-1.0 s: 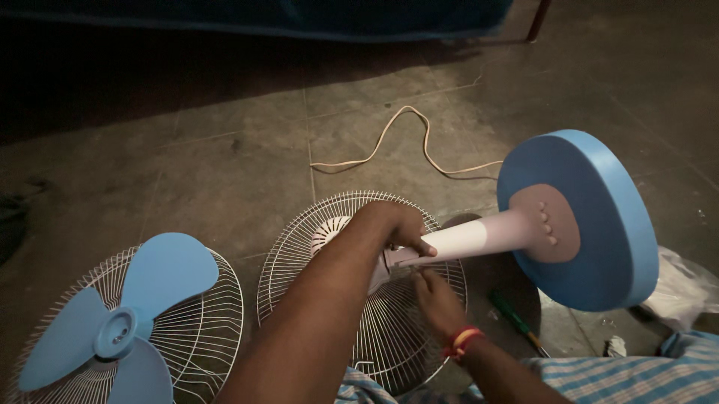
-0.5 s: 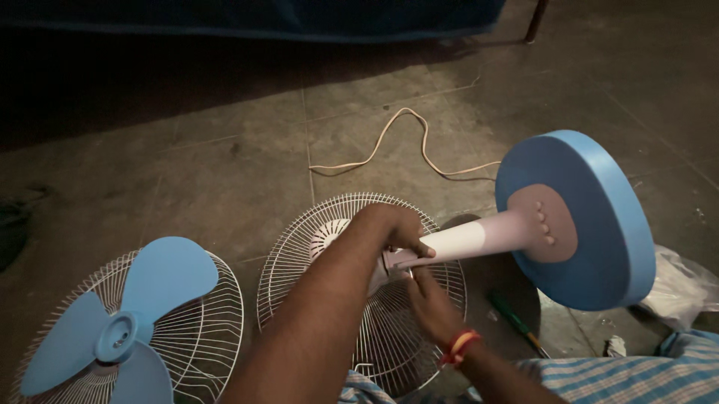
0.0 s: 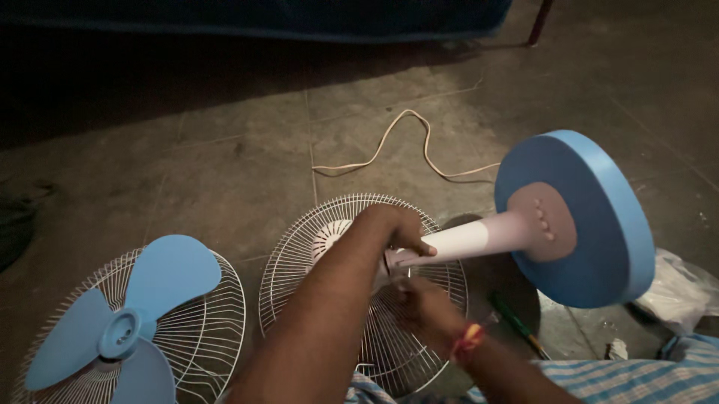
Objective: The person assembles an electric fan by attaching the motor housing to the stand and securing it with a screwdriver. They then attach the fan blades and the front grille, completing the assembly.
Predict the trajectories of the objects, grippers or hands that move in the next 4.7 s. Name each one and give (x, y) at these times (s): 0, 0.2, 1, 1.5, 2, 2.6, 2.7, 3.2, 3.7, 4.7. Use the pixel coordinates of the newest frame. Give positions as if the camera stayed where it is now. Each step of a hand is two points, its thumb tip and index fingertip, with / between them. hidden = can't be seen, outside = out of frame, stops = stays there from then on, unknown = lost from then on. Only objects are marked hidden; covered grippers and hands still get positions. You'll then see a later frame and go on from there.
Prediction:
pink table fan with blue base and rear grille: (473, 237) (477, 245) (470, 237) (463, 244) (463, 244) (473, 250) (468, 241) (464, 235) (465, 236) (456, 228)
small white screw knob: (412, 272) (412, 272) (414, 273) (385, 294) (349, 320) (274, 335) (265, 336) (259, 313) (272, 308) (304, 296)
left hand: (429, 258)/(411, 248) (437, 261)/(421, 250) (430, 256)/(416, 248) (437, 243)/(411, 224) (320, 287)/(354, 299) (264, 303)/(267, 308) (264, 304)/(265, 309) (252, 295)/(253, 295) (261, 301)/(262, 303) (317, 308)/(308, 298)
right hand: (403, 276)/(401, 287) (398, 281)/(403, 279) (407, 273)/(402, 285) (391, 301)/(398, 278) (379, 343)/(370, 304) (441, 294)/(438, 279) (451, 274)/(445, 278) (430, 272)/(432, 281) (439, 266)/(428, 283) (417, 278)/(428, 291)

